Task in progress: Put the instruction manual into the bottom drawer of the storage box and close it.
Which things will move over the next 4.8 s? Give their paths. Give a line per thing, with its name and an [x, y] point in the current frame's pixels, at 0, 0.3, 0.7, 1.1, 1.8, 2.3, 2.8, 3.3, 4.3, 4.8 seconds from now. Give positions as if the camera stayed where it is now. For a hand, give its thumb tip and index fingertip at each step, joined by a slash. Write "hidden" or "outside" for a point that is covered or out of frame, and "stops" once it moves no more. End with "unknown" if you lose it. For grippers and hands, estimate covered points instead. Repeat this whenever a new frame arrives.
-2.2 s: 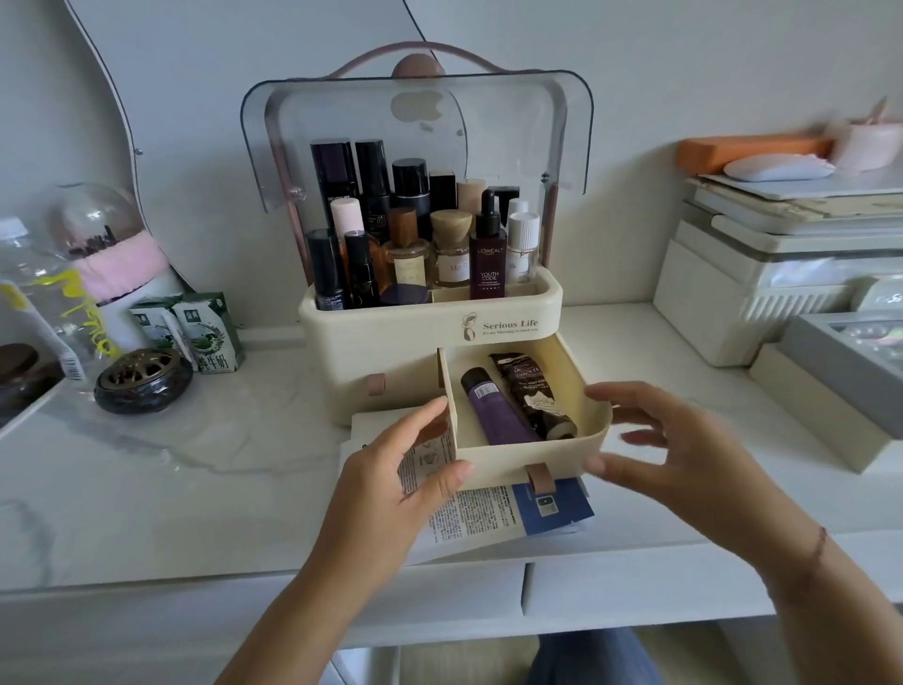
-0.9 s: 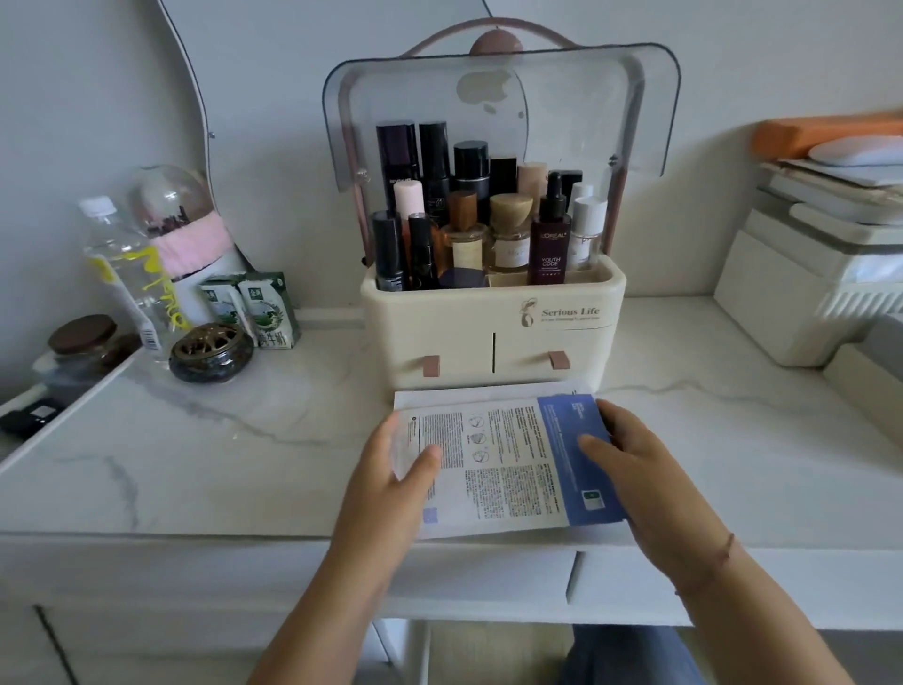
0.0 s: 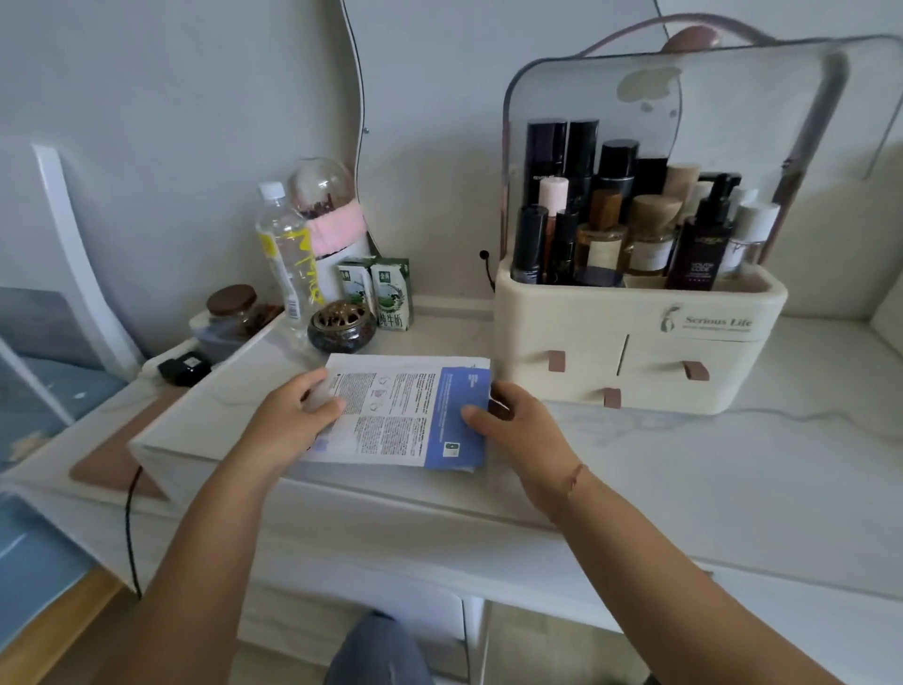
wide cream drawer with pink tab: [615, 393] [615, 393] [623, 392] [638, 422] [632, 438] [629, 448] stops
blue and white printed packets: [398, 414] [384, 413] [384, 413] [384, 413] [384, 413] [390, 415] [373, 406] [378, 400] [378, 391] [341, 386]
left hand: [343, 399]/[341, 369] [518, 392]/[518, 357] [577, 389]/[569, 332] [578, 421]/[555, 349] [539, 451]/[565, 440] [322, 388]/[302, 377] [312, 406]/[314, 385] [314, 391]/[292, 363] [345, 374]/[332, 357] [288, 399]/[289, 367]
right hand: [464, 409]/[467, 386] [615, 407]/[603, 413] [605, 397]/[594, 412] [674, 457]/[656, 467] [719, 481]/[707, 470] [419, 495]/[434, 426] [400, 418]/[417, 382] [396, 416]/[410, 378] [399, 414]/[403, 384] [383, 415]/[447, 320]

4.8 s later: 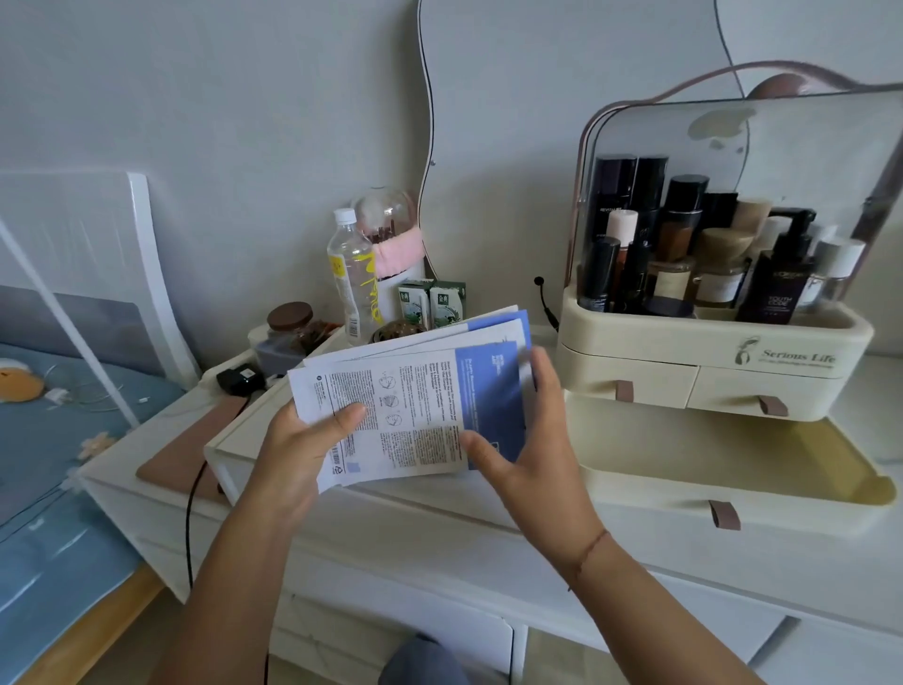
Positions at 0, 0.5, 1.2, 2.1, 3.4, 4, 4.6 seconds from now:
blue and white printed packets: [416, 403] [422, 442] [638, 415] [720, 451] [699, 451] stops
white packets with green oval: hidden hidden [411, 424] [411, 424] [435, 423] [419, 386] [450, 391]
left hand: [365, 412]/[364, 382] [383, 441]/[385, 404] [562, 381]/[552, 375] [632, 423]/[614, 414] [369, 397]/[381, 403] [355, 372]/[353, 351] [380, 358]/[382, 346]
right hand: [460, 433]/[524, 344] [474, 448]/[493, 412] [730, 398]/[739, 391] [813, 458]/[803, 443] [476, 417]/[498, 392] [483, 384]/[487, 352] [527, 371]/[533, 360]

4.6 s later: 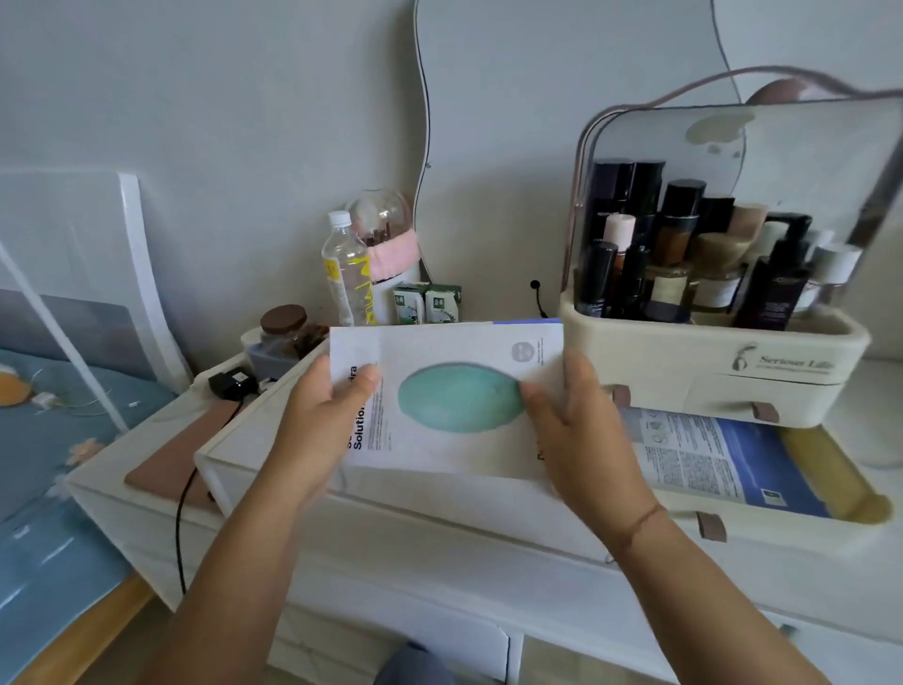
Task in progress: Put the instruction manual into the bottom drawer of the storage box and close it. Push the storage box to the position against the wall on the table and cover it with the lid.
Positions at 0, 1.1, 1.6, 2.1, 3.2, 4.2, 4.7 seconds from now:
cream cosmetics storage box: [708, 350] [708, 350] [708, 350] [708, 350] [733, 364] [902, 360] [890, 338]
wide cream drawer with pink tab: [720, 503] [720, 503] [731, 497] [711, 439] outside stops
white packets with green oval: [447, 398] [751, 446] [769, 425] [769, 425] hidden hidden hidden
left hand: [375, 364]/[377, 352] [665, 474]/[641, 443] [633, 489]/[607, 431] [603, 433]/[543, 374] [630, 436]/[598, 379] [755, 423]/[728, 370] [765, 400]/[732, 354]
right hand: [525, 378]/[531, 367] [794, 502]/[782, 458] [798, 514]/[783, 459] [757, 444]/[794, 411] [787, 446]/[810, 403] outside outside

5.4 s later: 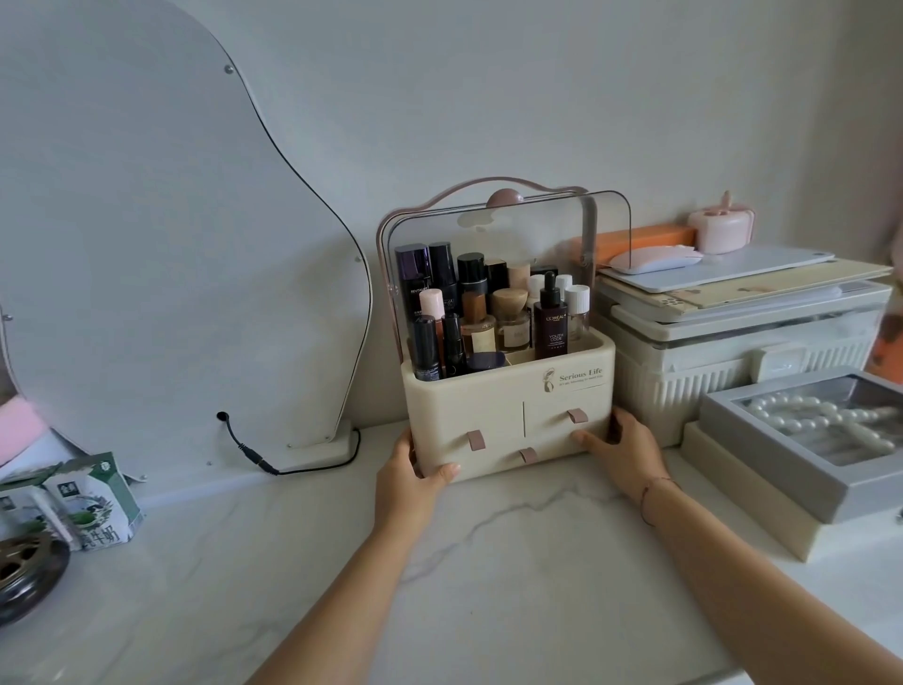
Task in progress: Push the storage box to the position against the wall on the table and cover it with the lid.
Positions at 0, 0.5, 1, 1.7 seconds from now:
clear plastic box lid: [508, 232] [508, 232] [506, 262] [504, 287]
left hand: [455, 466]/[427, 427] [415, 330]/[377, 312] [421, 327]/[406, 306] [437, 379]/[401, 356]
right hand: [572, 430]/[598, 406] [606, 318]/[628, 286] [571, 329]/[614, 285] [564, 383]/[616, 343]

